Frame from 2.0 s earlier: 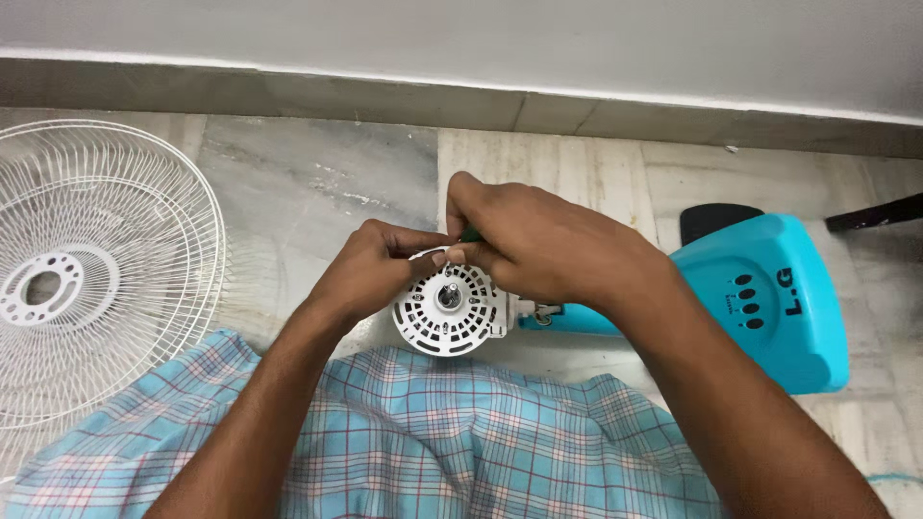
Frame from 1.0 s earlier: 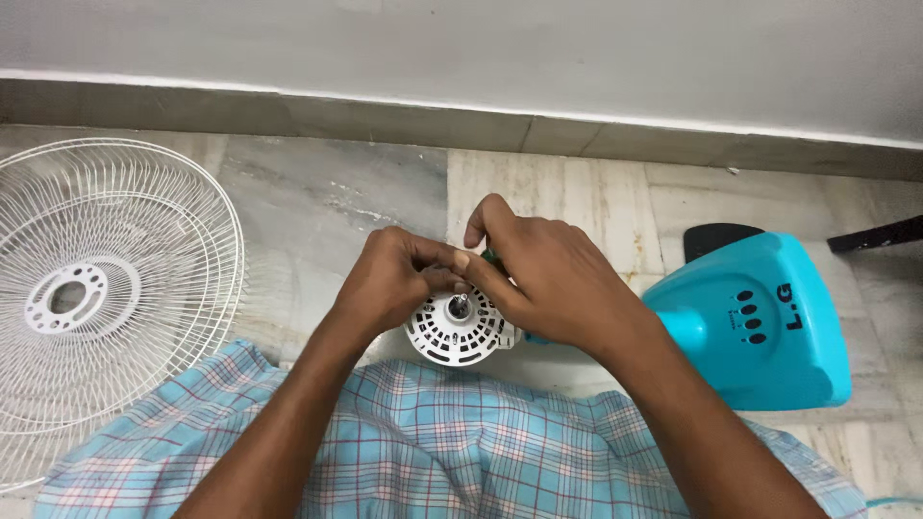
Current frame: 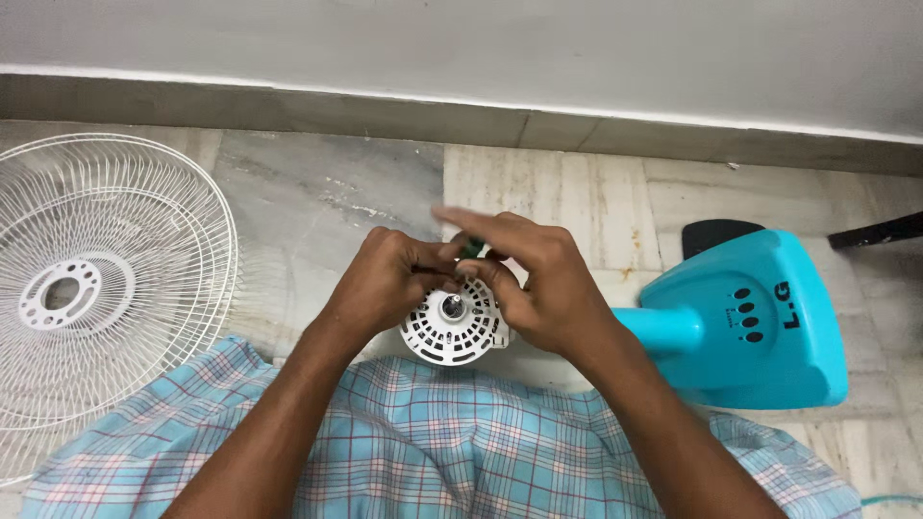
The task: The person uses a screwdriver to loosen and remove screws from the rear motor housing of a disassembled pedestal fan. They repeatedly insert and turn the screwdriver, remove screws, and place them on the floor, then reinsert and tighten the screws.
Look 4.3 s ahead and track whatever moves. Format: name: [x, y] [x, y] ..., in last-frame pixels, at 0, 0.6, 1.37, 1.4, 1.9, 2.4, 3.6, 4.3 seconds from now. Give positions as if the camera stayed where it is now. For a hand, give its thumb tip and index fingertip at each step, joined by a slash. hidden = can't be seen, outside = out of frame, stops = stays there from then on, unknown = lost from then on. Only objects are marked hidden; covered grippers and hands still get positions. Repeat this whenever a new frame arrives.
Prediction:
turquoise fan body with white motor housing: [626, 327] [618, 326] [626, 324] [626, 324] [614, 323] [585, 321] [562, 281] [562, 281]
green screwdriver: [472, 249] [472, 256] [464, 260] [467, 256] [476, 274] [539, 196] outside outside
left hand: [451, 281]/[464, 267] [440, 277]/[458, 255] [447, 277]/[465, 270] [448, 277]/[467, 269] [448, 274]/[465, 262] [439, 250]/[457, 234] outside outside
right hand: [467, 268]/[441, 223] [449, 273]/[459, 251] [475, 261]/[446, 232] [475, 261]/[447, 237] [441, 273]/[474, 274] [537, 190]/[554, 185] outside outside

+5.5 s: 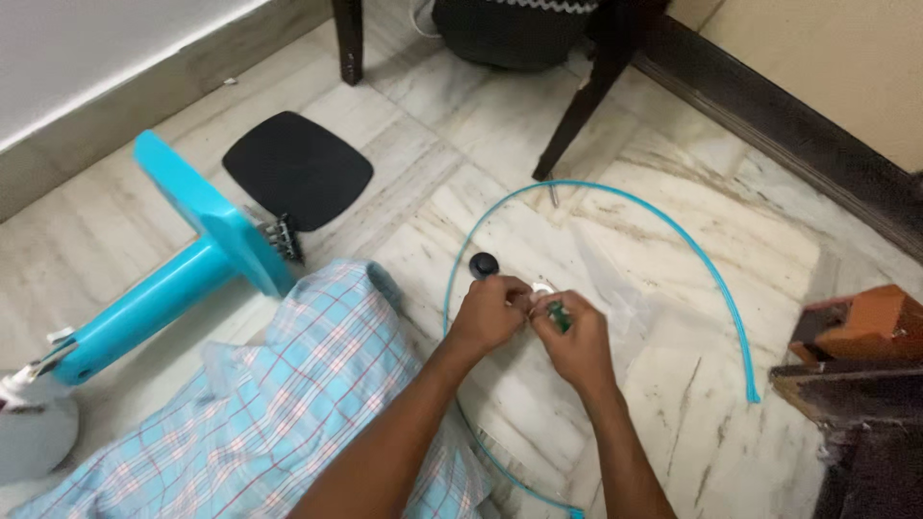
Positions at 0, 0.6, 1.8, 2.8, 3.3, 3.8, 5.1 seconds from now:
turquoise fan body with white motor housing: [156, 300] [156, 300] [199, 308] [196, 306] [197, 309] [211, 297] [215, 296]
green screwdriver: [558, 316] [203, 247] outside outside outside outside outside
small metal screw: [529, 298] [138, 245] hidden hidden hidden hidden hidden
left hand: [530, 296]/[527, 295] [109, 214]/[155, 246] outside outside outside outside outside
right hand: [537, 312]/[539, 306] [120, 265]/[129, 242] outside outside outside outside outside

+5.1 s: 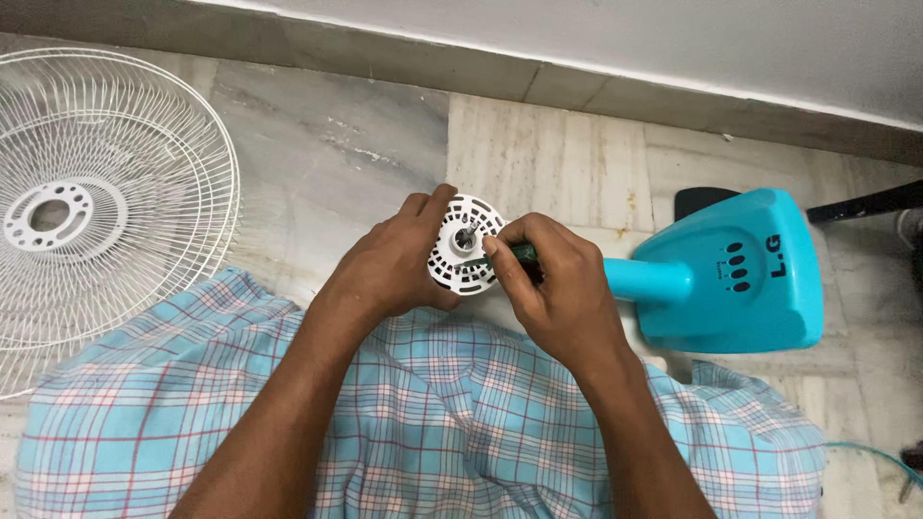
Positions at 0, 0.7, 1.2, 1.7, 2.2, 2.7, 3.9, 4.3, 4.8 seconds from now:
turquoise fan body with white motor housing: [620, 278] [618, 279] [654, 280] [632, 276] [638, 273] [634, 266] [619, 268] stops
green screwdriver: [512, 254] [502, 245] [470, 239] [466, 231] [485, 218] [486, 216] [482, 233] [480, 230] [479, 220]
left hand: [450, 313]/[447, 189] [452, 317]/[449, 191] [454, 319]/[450, 191] [454, 268]/[452, 200] [468, 252]/[454, 229] [464, 249]/[460, 237] [455, 253]/[458, 206] [458, 256]/[456, 238] [464, 249]/[455, 245]
right hand: [487, 246]/[498, 249] [471, 246]/[495, 247] [442, 250]/[503, 266] [444, 238]/[484, 261] [466, 222]/[494, 257] [457, 231]/[464, 205] [443, 232]/[468, 231] [433, 235]/[484, 250] [446, 240]/[463, 229]

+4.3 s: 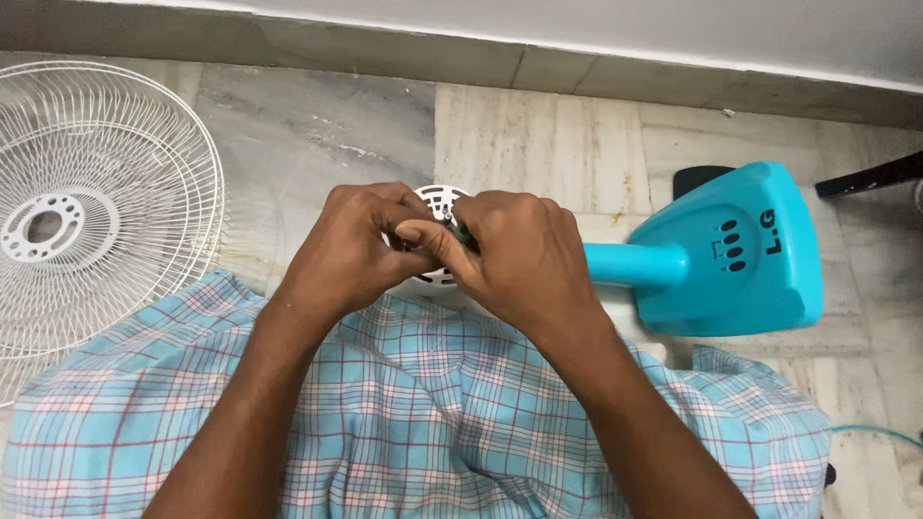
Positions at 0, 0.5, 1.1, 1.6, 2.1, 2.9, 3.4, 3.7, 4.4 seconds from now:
turquoise fan body with white motor housing: [609, 264] [611, 266] [654, 265] [634, 266] [626, 263] [609, 266] [612, 270] [626, 277] [649, 262]
green screwdriver: [461, 231] [457, 221] [496, 204] [488, 210] [483, 214] [448, 228] [446, 229] [434, 241] hidden
left hand: [441, 258]/[438, 240] [446, 251]/[439, 246] [431, 256]/[430, 242] [426, 295]/[435, 254] [426, 293]/[431, 254] [422, 270]/[387, 206] [424, 277]/[414, 206] [424, 274]/[414, 209] [421, 278]/[410, 226]
right hand: [411, 238]/[468, 251] [423, 244]/[442, 231] [466, 204]/[490, 207] [462, 212]/[481, 218] [453, 220]/[470, 222] [422, 239]/[446, 234] [419, 254]/[441, 236] [420, 268]/[449, 244] [457, 280]/[442, 280]

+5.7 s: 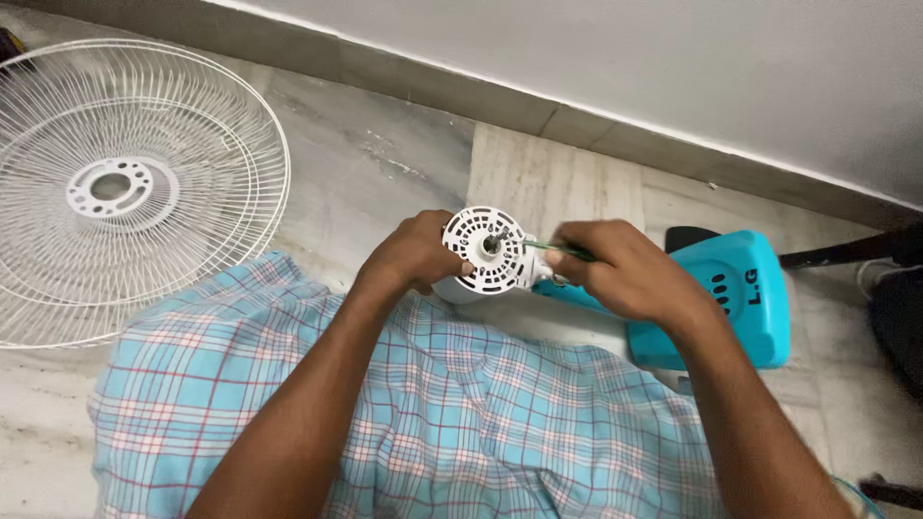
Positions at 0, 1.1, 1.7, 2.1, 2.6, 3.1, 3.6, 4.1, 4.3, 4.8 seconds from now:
turquoise fan body with white motor housing: [574, 293] [635, 281] [581, 208] [576, 173] [601, 171] [585, 175] [575, 149] [616, 123] [604, 147] [596, 153]
green screwdriver: [560, 249] [561, 224] [605, 186] [594, 163] [620, 162] [604, 171] [571, 156] [619, 135] [599, 162] [584, 172]
left hand: [469, 273]/[462, 233] [477, 260]/[453, 233] [521, 154]/[506, 55] [577, 91]/outside [623, 95]/outside [627, 87]/outside [658, 46]/outside [681, 25]/outside [680, 65]/outside [668, 89]/outside
right hand: [553, 256]/[562, 268] [547, 289]/[563, 246] [539, 221]/[591, 199] [512, 172]/[567, 166] [543, 155]/[590, 149] [566, 194]/[580, 148] [522, 188]/[560, 132] [567, 153]/[615, 96] [554, 174]/[592, 133] [543, 180]/[579, 142]

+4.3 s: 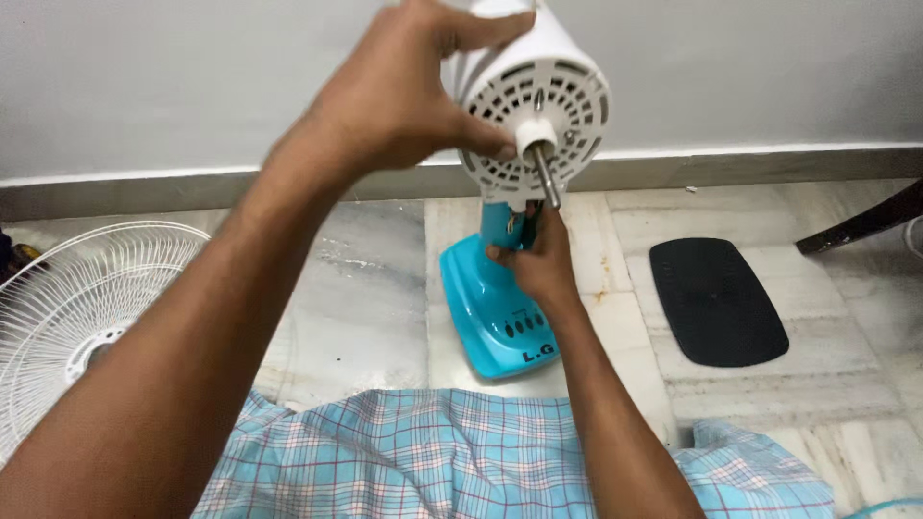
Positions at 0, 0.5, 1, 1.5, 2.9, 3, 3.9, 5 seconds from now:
green screwdriver: [531, 225] [520, 239] [592, 186] [597, 178] [576, 215] [576, 214] [571, 211] [569, 218]
left hand: [503, 145]/[517, 25] [504, 170]/[521, 49] [488, 161]/[511, 50] [478, 159]/[494, 48] [550, 40]/[512, 76] [543, 44]/[514, 76] [526, 41]/[510, 70] [531, 42]/[510, 72]
right hand: [487, 252]/[513, 199] [478, 260]/[506, 210] [584, 194]/[577, 213] [597, 187]/[581, 182] [566, 209]/[559, 191] [565, 206]/[559, 191] [559, 205]/[554, 186] [560, 210]/[550, 215]

